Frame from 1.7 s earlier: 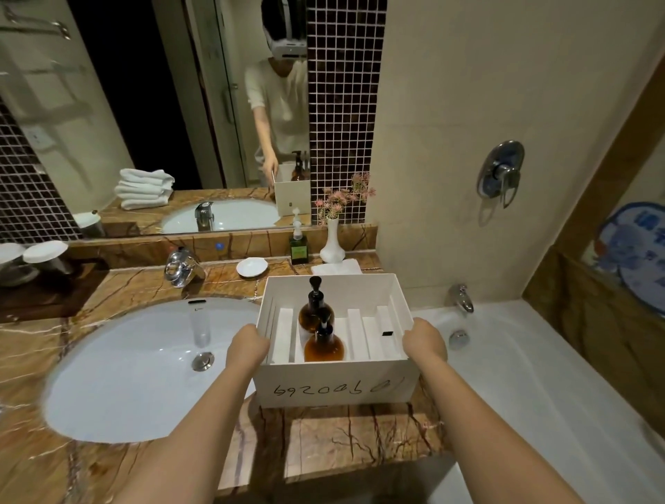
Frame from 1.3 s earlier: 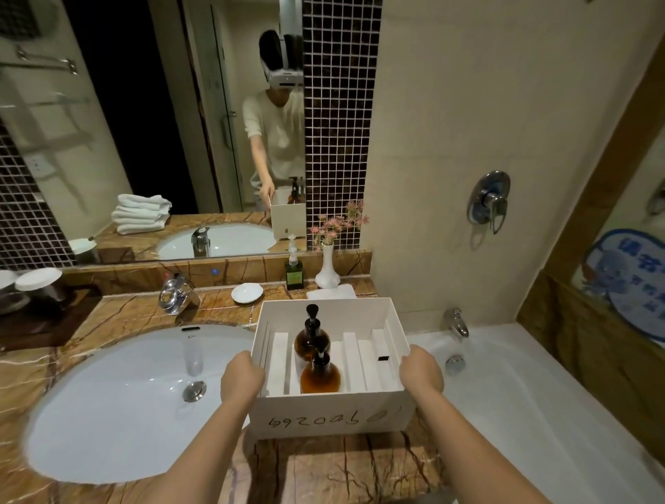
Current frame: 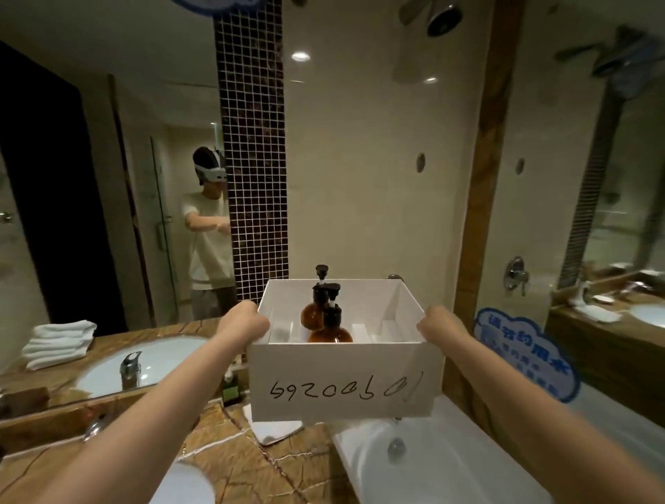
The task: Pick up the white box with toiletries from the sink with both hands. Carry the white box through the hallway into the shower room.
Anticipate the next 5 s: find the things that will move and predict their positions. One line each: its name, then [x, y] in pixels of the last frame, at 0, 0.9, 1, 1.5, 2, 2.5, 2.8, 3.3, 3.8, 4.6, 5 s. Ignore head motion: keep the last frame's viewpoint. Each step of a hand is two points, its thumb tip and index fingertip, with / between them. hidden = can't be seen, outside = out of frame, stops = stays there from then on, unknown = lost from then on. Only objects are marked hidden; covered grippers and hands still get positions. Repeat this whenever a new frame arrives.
white box with handwritten numbers: [343, 355] outside outside hidden hidden hidden hidden hidden hidden hidden hidden
amber pump bottle with white label: [316, 314] [625, 393] outside hidden hidden hidden hidden hidden hidden hidden hidden
amber pump bottle with black label: [330, 334] [650, 446] outside hidden hidden hidden hidden hidden hidden hidden hidden
left hand: [256, 324]/[260, 323] [517, 359]/[518, 361] [593, 396]/[590, 402] unknown
right hand: [426, 325]/[424, 326] outside unknown

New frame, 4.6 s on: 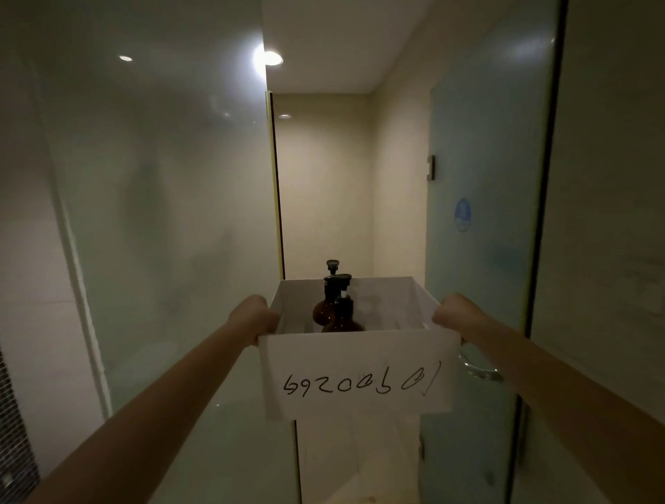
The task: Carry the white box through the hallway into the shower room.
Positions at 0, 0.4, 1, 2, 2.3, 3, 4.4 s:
white box with handwritten numbers: [359, 349] [355, 312] [359, 279] [347, 251] [339, 246] [315, 242] [253, 250]
amber pump bottle with white label: [324, 312] [331, 285] [342, 259] [336, 240] [329, 236] [306, 234] [245, 243]
amber pump bottle with black label: [343, 322] [345, 292] [352, 265] [342, 243] [335, 239] [311, 236] [249, 246]
left hand: [275, 324]/[272, 323] [291, 293]/[292, 292] [311, 267]/[311, 264] [314, 243]/[316, 243] [309, 240]/[311, 240] [289, 237]/[290, 238] [244, 250]/[247, 247]
right hand: [440, 320]/[438, 324] [418, 294]/[416, 296] [405, 264]/[404, 266] [379, 242]/[379, 244] [368, 237]/[367, 239] [339, 234]/[338, 235] [253, 240]/[250, 242]

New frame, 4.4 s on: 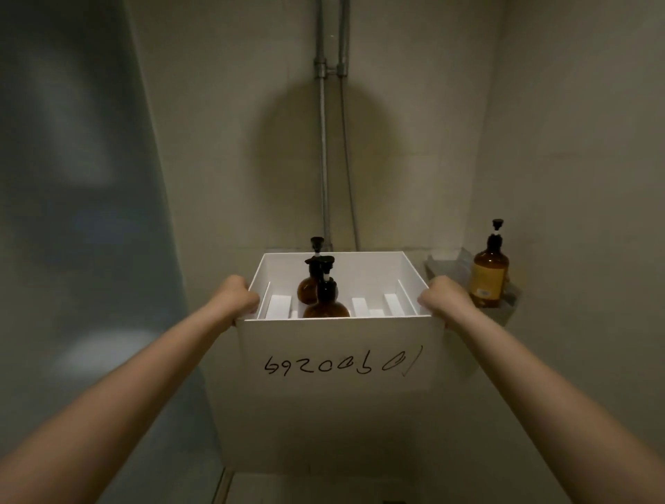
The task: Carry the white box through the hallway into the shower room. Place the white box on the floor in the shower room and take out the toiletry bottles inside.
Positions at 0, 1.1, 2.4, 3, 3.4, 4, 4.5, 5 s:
white box with handwritten numbers: [338, 327] [297, 429] outside outside outside outside stops
amber pump bottle with white label: [310, 291] [293, 404] outside outside outside outside outside outside
amber pump bottle with black label: [326, 308] [298, 428] outside outside outside outside outside outside
left hand: [246, 307]/[248, 306] [243, 420]/[243, 424] outside outside outside outside outside outside
right hand: [430, 300]/[426, 303] [374, 415]/[375, 413] outside outside outside outside outside outside

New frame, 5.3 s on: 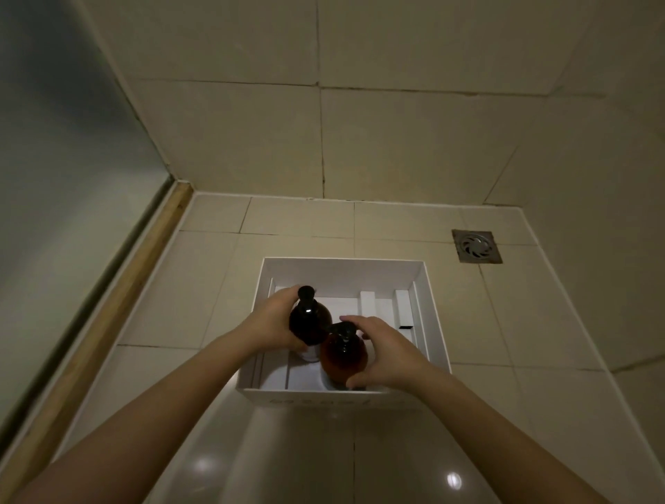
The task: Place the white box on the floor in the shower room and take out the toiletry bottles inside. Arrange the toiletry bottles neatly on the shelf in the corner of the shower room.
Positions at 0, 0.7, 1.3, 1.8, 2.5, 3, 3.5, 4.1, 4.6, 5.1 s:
amber pump bottle with white label: [310, 325] [304, 270] [269, 1] hidden hidden hidden hidden hidden hidden hidden
amber pump bottle with black label: [343, 357] [369, 314] [461, 37] hidden hidden hidden hidden hidden hidden hidden
left hand: [314, 347]/[316, 291] [314, 281]/[303, 231] outside unknown
right hand: [339, 381]/[337, 321] [358, 337]/[356, 275] [437, 48]/outside unknown

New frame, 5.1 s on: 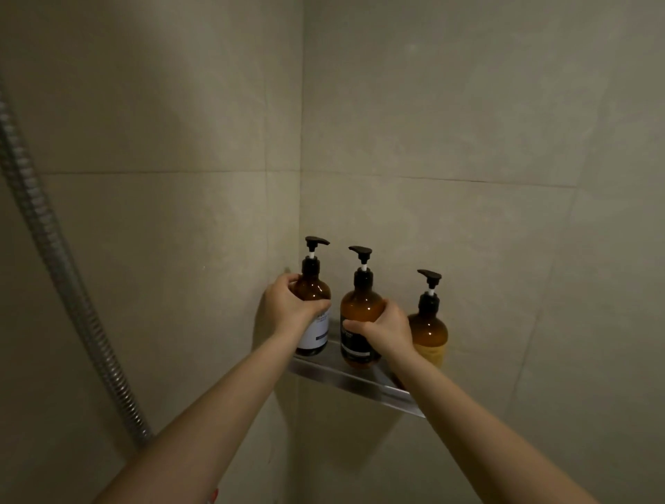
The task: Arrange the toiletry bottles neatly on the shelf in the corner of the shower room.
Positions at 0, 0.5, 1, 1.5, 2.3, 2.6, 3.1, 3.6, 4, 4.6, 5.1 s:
amber pump bottle with black label: [361, 324] [357, 336] [358, 333] [358, 336] [363, 337] [362, 337] [364, 337] [365, 338] [366, 338] [372, 337] [372, 339]
amber pump bottle with yellow label: [427, 340] [427, 340] [427, 340] [427, 340] [416, 351] [415, 351] [419, 352] stops
left hand: [335, 299]/[304, 275] [335, 308]/[307, 287] [337, 314]/[310, 292] [357, 316]/[340, 290] [370, 319]/[354, 293] [366, 329]/[354, 294] [368, 322]/[356, 300] [372, 325]/[359, 305] [373, 324]/[355, 298] [379, 323]/[363, 298] [322, 293]/[305, 289]
right hand: [341, 322]/[372, 303] [336, 329]/[367, 317] [337, 330]/[372, 312] [426, 318]/[454, 311] [404, 333]/[417, 306] [400, 336]/[424, 310] [412, 342]/[429, 308] [408, 344]/[427, 306] [414, 343]/[434, 311] stops

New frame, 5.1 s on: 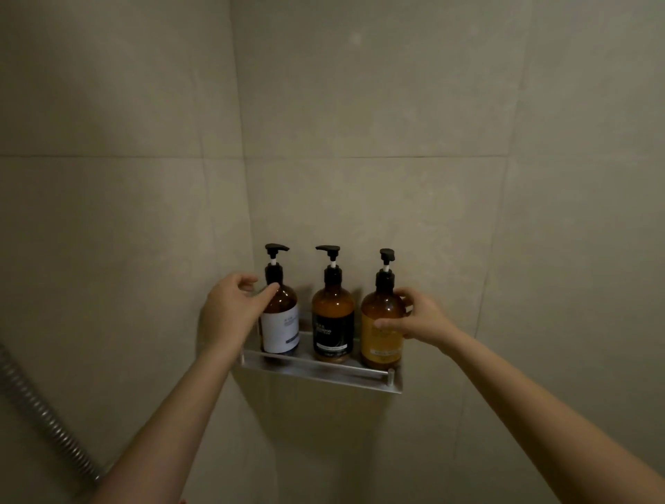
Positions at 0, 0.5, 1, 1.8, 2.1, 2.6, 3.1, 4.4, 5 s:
amber pump bottle with white label: [279, 316] [283, 316] [283, 317] [282, 316] [281, 316] [273, 303] [273, 303] [273, 303] [281, 316]
left hand: [276, 282]/[259, 280] [281, 307]/[272, 281] [278, 307]/[273, 280] [283, 304]/[275, 282] [284, 303]/[274, 280] [319, 301]/[311, 284] [334, 301]/[327, 298] [334, 298]/[322, 287] [278, 285]/[260, 272]
right hand: [373, 323]/[391, 290] [373, 324]/[390, 291] [374, 325]/[390, 292] [373, 324]/[390, 291] [372, 325]/[389, 292] [394, 228]/[388, 216] [326, 250]/[329, 246] [328, 250]/[328, 248] [270, 235]/[266, 231]

